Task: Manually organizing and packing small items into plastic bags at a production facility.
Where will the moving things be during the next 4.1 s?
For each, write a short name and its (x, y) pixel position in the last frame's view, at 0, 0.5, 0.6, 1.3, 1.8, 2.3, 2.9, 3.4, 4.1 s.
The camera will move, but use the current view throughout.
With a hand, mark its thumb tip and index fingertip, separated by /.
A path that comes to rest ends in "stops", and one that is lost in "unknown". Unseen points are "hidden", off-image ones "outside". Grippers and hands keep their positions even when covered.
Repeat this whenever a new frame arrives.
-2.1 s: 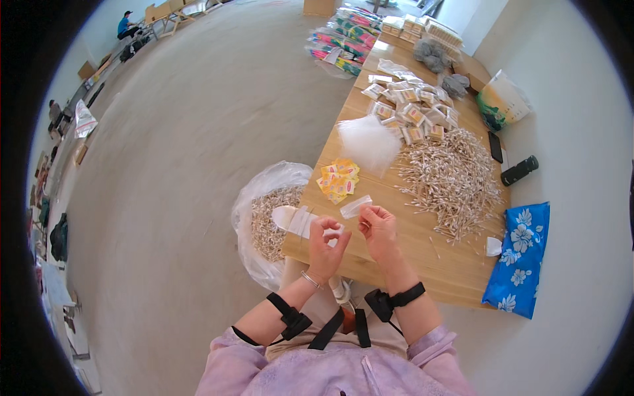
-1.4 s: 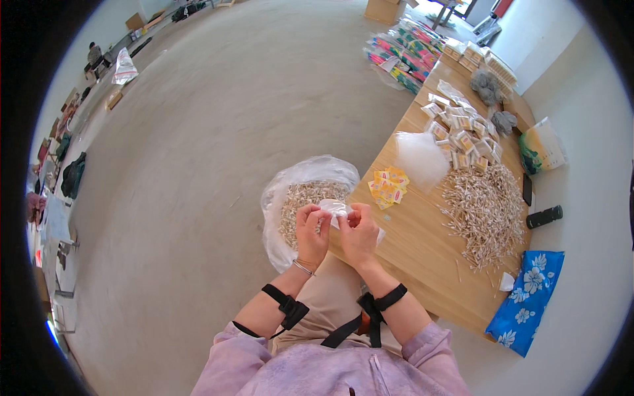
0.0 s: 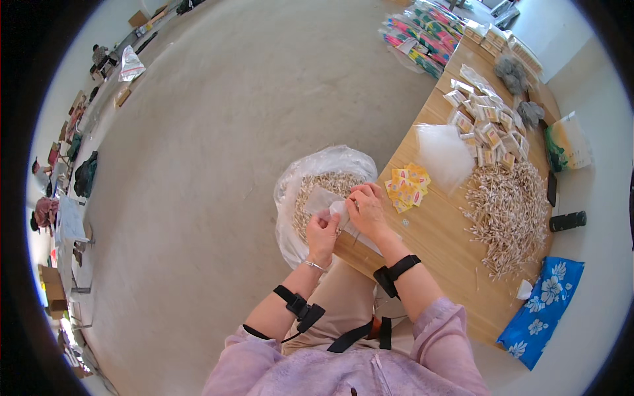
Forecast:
folded white tissue: (524, 289) (524, 289) (524, 289) (524, 289) (524, 289) (524, 289) (524, 289) (524, 289) (521, 270)
left hand: (335, 214)/(333, 212) (345, 225)/(341, 232) (347, 227)/(340, 234) (345, 220)/(347, 198) (427, 268)/(443, 247) (434, 267)/(445, 248) stops
right hand: (350, 201)/(351, 199) (356, 203)/(357, 204) (355, 204)/(358, 205) (460, 236)/(464, 233) (488, 248)/(499, 245) (537, 226)/(538, 235) (508, 219)/(512, 215) (476, 245)/(477, 237) (507, 275)/(510, 276)

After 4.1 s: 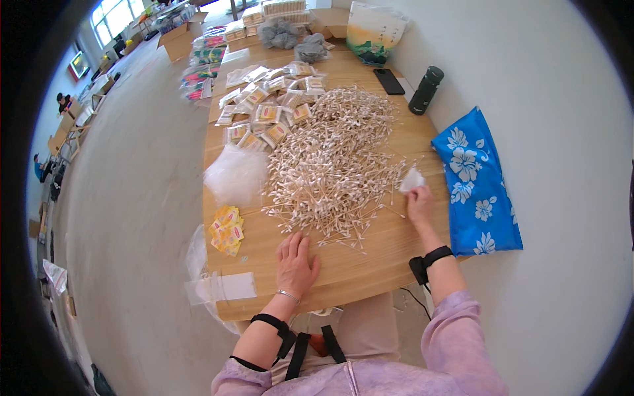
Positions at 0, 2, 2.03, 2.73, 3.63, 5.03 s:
folded white tissue: (412, 181) (422, 192) stops
left hand: (314, 258)/(307, 238) (284, 252)/(279, 239) (283, 251)/(278, 238) (279, 254)/(278, 248) (293, 250)/(291, 239) (296, 271)/(299, 265)
right hand: (409, 194)/(413, 192) (337, 239)/(328, 226) (332, 244)/(321, 232) (338, 229)/(337, 225) (318, 257)/(326, 238) (307, 255)/(299, 252)

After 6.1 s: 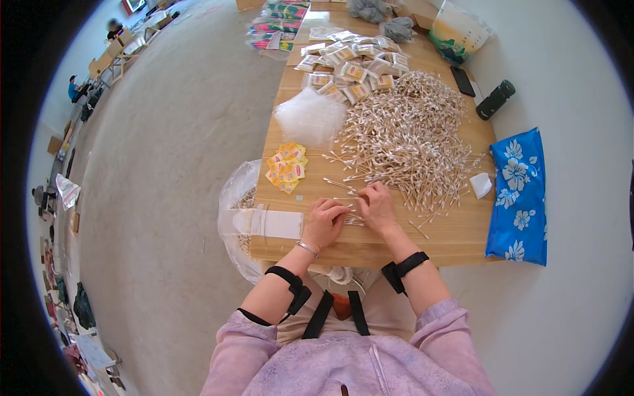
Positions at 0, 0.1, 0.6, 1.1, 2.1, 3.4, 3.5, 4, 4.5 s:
small bunch of cotton swabs: (352, 216) (353, 217) (354, 218) (353, 219) (336, 209) (336, 212) (336, 213) (332, 213) (334, 217)
left hand: (342, 214)/(346, 211) (343, 214)/(347, 211) (345, 220)/(350, 213) (343, 223)/(343, 204) (317, 200)/(320, 190) (313, 199)/(317, 189) (312, 200)/(316, 189) (311, 196)/(315, 183) (311, 203)/(316, 190)
right hand: (357, 201)/(361, 195) (360, 200)/(363, 194) (365, 198)/(364, 196) (380, 213)/(381, 200) (329, 223)/(350, 190) (340, 220)/(348, 198) (352, 210)/(356, 192) (352, 203)/(354, 189) (351, 190)/(349, 182)

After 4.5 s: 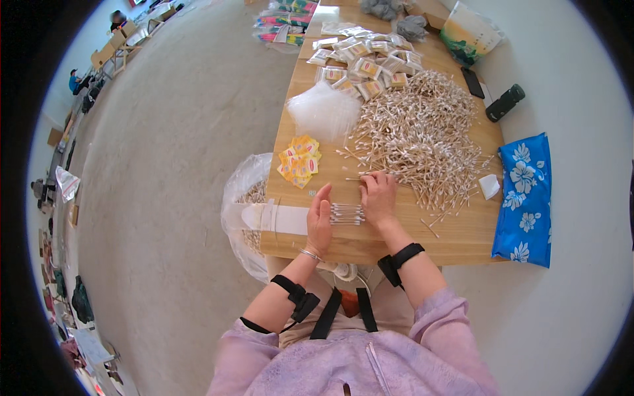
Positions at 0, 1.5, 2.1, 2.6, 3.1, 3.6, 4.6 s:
right hand: (363, 187)/(362, 179) (328, 241)/(344, 203) (350, 209)/(361, 186) unknown

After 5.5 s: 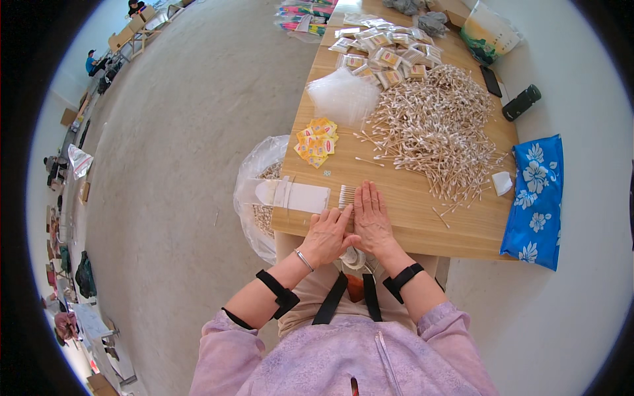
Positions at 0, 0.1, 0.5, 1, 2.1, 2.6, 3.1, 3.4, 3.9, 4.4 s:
small bunch of cotton swabs: (349, 196) (348, 196) (348, 195) (349, 195) (350, 203) (347, 203) (326, 200) (308, 200) (308, 200) (302, 198)
left hand: (357, 238)/(349, 206) (357, 237)/(350, 204) (359, 233)/(349, 200) (361, 228)/(348, 198) (348, 217)/(348, 187) (343, 197)/(336, 181) (313, 184)/(319, 172) (291, 181)/(299, 172) (293, 181)/(301, 172) (271, 201)/(276, 176)
right hand: (348, 225)/(361, 188) (347, 225)/(360, 188) (350, 225)/(360, 189) (349, 228)/(360, 188) (342, 232)/(361, 190) (336, 232)/(358, 193) (318, 222)/(338, 191) (300, 220)/(317, 189) (304, 219)/(319, 187) (297, 220)/(312, 186)

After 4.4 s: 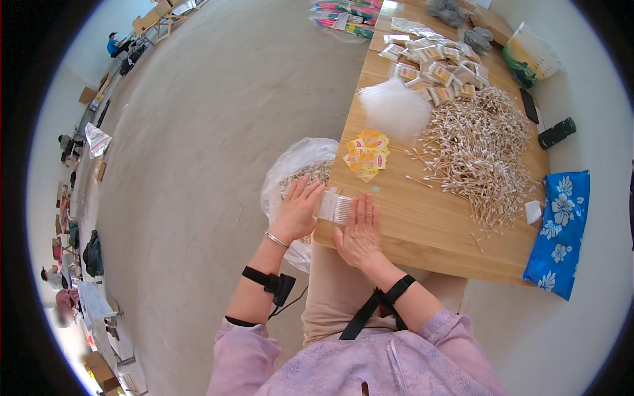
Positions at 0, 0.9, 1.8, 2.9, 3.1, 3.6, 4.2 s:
small clear plastic bag: (303, 201) (304, 200) (318, 203) stops
small bunch of cotton swabs: (344, 210) (310, 201) (319, 203) stops
yellow paper label: hidden hidden hidden (380, 163) (341, 200) (332, 204) (322, 203)
left hand: (311, 210)/(319, 185) (306, 216)/(301, 177) (309, 189)/(312, 195) stops
right hand: (336, 231)/(356, 198) (307, 225)/(331, 193) (389, 177)/(405, 155) (382, 160)/(386, 168) (345, 195)/(350, 199) (338, 198)/(342, 203) (335, 204)/(339, 205)

